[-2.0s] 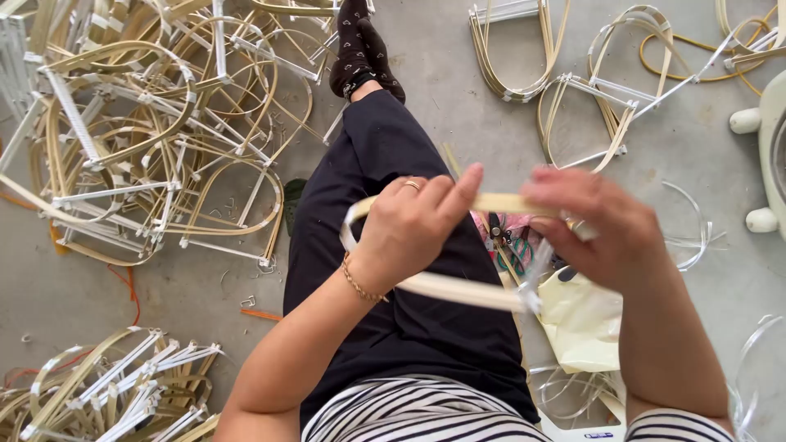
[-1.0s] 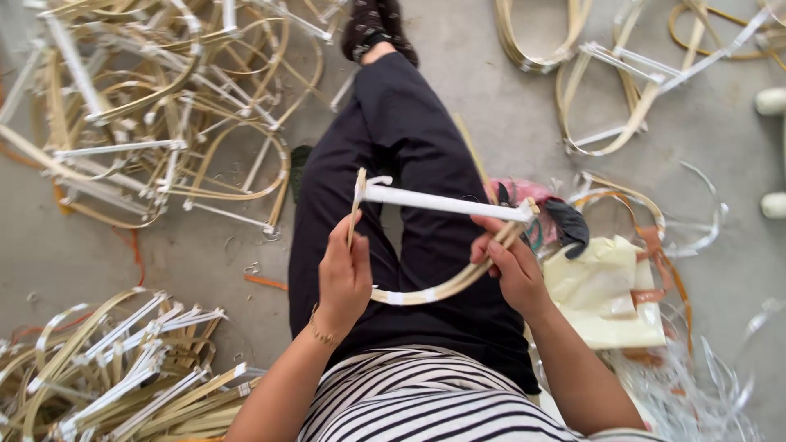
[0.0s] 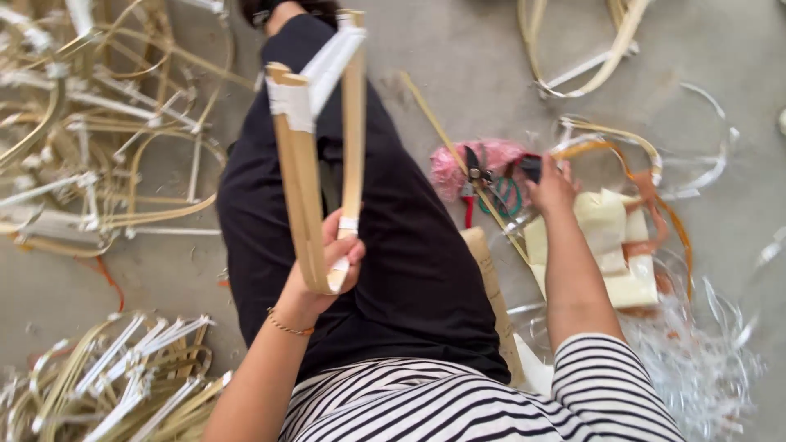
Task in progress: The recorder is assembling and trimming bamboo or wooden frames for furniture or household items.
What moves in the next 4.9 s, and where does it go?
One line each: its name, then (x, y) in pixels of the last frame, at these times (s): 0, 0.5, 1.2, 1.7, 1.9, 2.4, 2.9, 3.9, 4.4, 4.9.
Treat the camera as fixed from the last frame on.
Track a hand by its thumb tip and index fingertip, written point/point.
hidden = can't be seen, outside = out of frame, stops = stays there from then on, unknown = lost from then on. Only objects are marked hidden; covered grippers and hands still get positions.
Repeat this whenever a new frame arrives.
U-shaped bamboo frame with white crossbar: (319, 153) (405, 163) (394, 185) (447, 165) (468, 198) (408, 184) (461, 245) (403, 244) (291, 99) outside
grey work glove with red cuff: (531, 168) (399, 251) (361, 195) (387, 231) (389, 239) (395, 138) (367, 199) (364, 196) (504, 169) (500, 187)
left hand: (349, 236)/(354, 205) (366, 253)/(374, 219) (359, 265)/(373, 236) (326, 277)/(298, 231) (358, 267)/(367, 219) (352, 290)/(369, 247) (347, 250)/(362, 227) (349, 245)/(357, 212) (143, 173)/(135, 160) (326, 205)/(303, 178)
right hand: (528, 183)/(548, 153) (391, 223)/(390, 171) (365, 206)/(366, 165) (374, 204)/(367, 202) (363, 213)/(364, 214) (371, 181)/(396, 118) (353, 192)/(354, 170) (364, 182)/(358, 171) (509, 180)/(513, 168) (520, 121)/(534, 102)

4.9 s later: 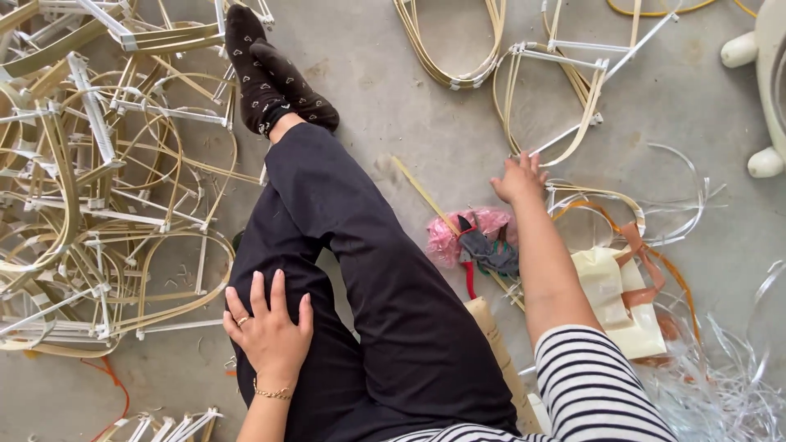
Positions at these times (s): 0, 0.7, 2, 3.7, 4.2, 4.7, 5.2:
U-shaped bamboo frame with white crossbar: (549, 101) (359, 252) (384, 321) (353, 343) (348, 348) (359, 349) outside
red-handled pruning shears: (468, 252) (468, 252) hidden hidden hidden hidden (497, 305)
left hand: (304, 296)/(278, 272) (246, 299)/(282, 309) (245, 363)/(265, 359) (339, 321)/(345, 314) (328, 342)/(338, 345) (340, 322)/(347, 308) (319, 399)/(325, 361)
right hand: (494, 179)/(505, 159) (373, 397)/(365, 408) outside unknown

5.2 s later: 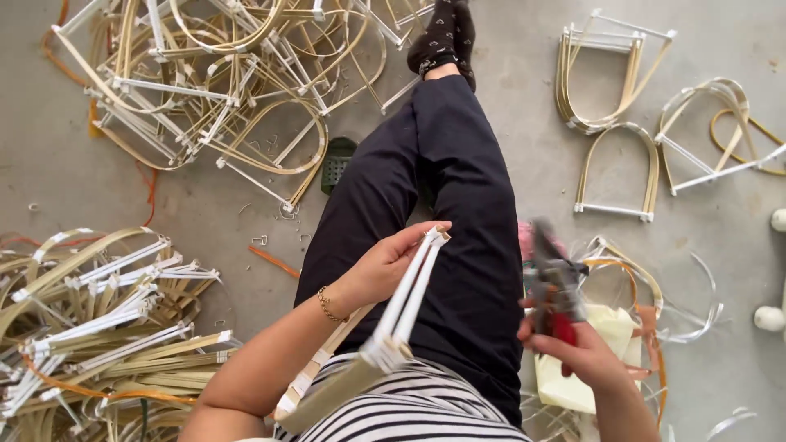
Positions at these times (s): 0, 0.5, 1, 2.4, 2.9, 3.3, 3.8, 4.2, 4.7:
U-shaped bamboo frame with white crossbar: (362, 344) (381, 375) (379, 373) (355, 339) (356, 314) (418, 260) (430, 244) (439, 197) (494, 228)
grey work glove with red cuff: (566, 271) (566, 271) (566, 271) (566, 271) (566, 271) (566, 271) (566, 263) (573, 230) (528, 164)
red-handled pruning shears: (555, 295) (568, 276) (480, 287) (466, 278) (476, 257) (571, 229) (523, 238) stops
left hand: (431, 249)/(449, 226) (438, 264)/(456, 238) (432, 263)/(453, 239) (425, 251)/(439, 245) (436, 261)/(455, 257) (424, 155)/(437, 128) (381, 257)/(363, 211) (416, 245)/(424, 234) (441, 279)/(459, 270)
right hand: (542, 337)/(530, 298) (518, 329)/(515, 302) (483, 331)/(480, 309) (470, 308)/(468, 271) (481, 290)/(480, 266) (545, 262)/(564, 233) (555, 269)/(572, 252) (593, 237)/(595, 217) (520, 178)/(546, 143)

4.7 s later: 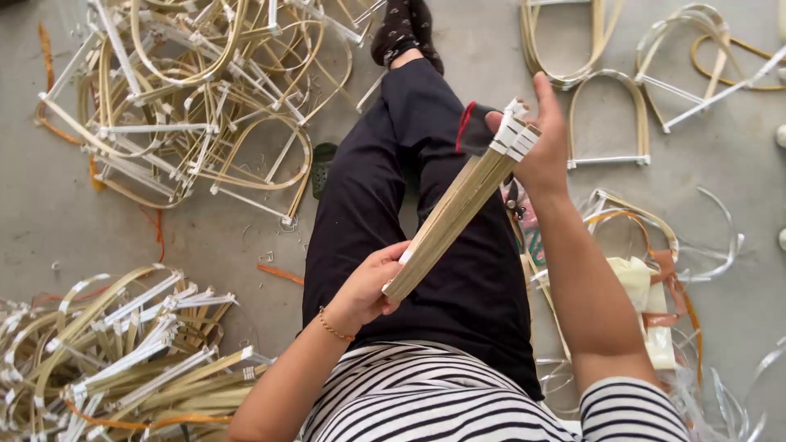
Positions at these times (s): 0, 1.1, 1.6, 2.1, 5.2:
U-shaped bamboo frame with white crossbar: (461, 203) (490, 191) (482, 171) (469, 203) hidden
U-shaped bamboo frame with white crossbar: (608, 120) (608, 120) (608, 120) (608, 120) (504, 107)
grey work glove with red cuff: (481, 133) (467, 186) (453, 185) (459, 187) hidden
right hand: (469, 148)/(490, 108) (480, 207)/(470, 209) (463, 197)/(486, 154) (459, 194)/(503, 144) unknown

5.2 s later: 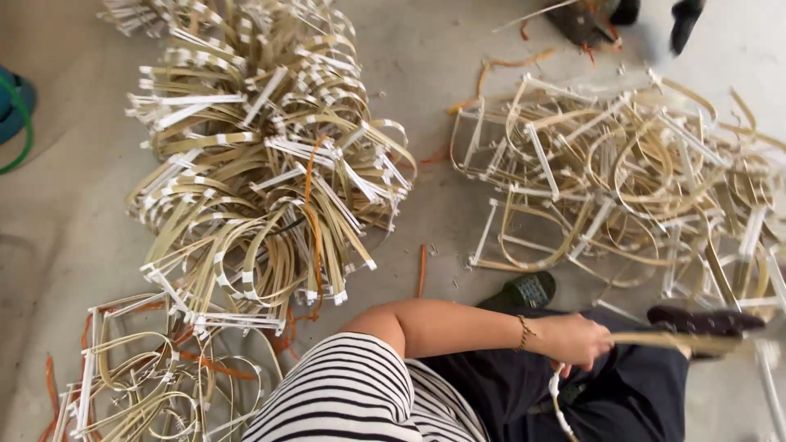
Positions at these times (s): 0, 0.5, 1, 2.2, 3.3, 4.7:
U-shaped bamboo frame with white crossbar: (657, 387) (611, 378) (592, 373) (629, 412) (463, 392) (452, 405)
red-handled pruning shears: outside outside outside outside outside (564, 429)
left hand: (603, 354)/(596, 359) (572, 306)/(580, 294) (580, 299)/(589, 290) (590, 386)/(578, 397) (577, 381)/(574, 388) (556, 374)/(546, 380)

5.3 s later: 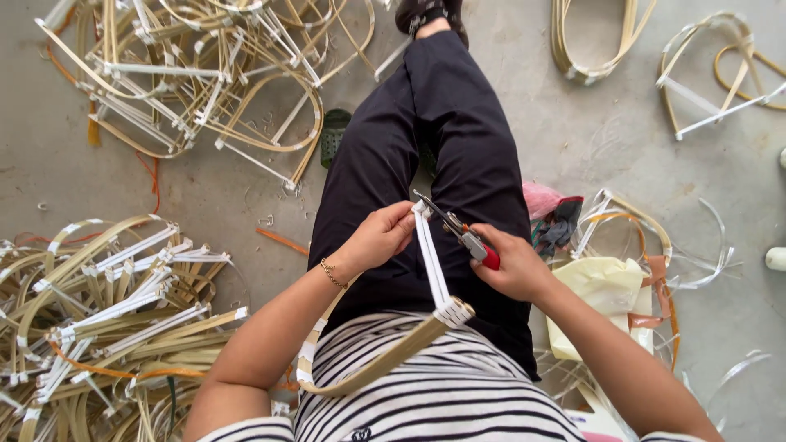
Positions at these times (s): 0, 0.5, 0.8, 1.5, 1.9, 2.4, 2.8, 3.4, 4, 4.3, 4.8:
U-shaped bamboo frame with white crossbar: (383, 309) (376, 309) (376, 301) (378, 300) (388, 316) (386, 320) (375, 316) (370, 303) (431, 225) (415, 228) (432, 129)
grey work glove with red cuff: (560, 223) (560, 223) (560, 223) (560, 223) (560, 223) (560, 223) (560, 223) (560, 223) (560, 223) (591, 223) (590, 196)
red-handled pruning shears: (463, 236) (467, 240) (471, 237) (508, 195) (492, 252) (483, 251) (488, 247) (486, 224) (553, 208) (543, 195) (543, 195)
left hand: (418, 216)/(428, 222) (423, 224)/(433, 231) (413, 210)/(427, 212) (448, 229)/(459, 206) (446, 222)/(434, 233) (438, 222)/(431, 232) (438, 221)/(437, 240) (437, 221)/(440, 237) (384, 220)/(363, 174) (355, 232)/(346, 205) (449, 207)/(458, 181)
right hand: (475, 264)/(471, 229) (476, 276)/(475, 241) (481, 267)/(483, 245) (488, 251)/(490, 202) (514, 276)/(516, 239) (501, 285)/(496, 247) (501, 300)/(489, 230) (491, 258)/(490, 234) (543, 227)/(555, 218) (566, 224)/(586, 217) (596, 199)/(600, 185)

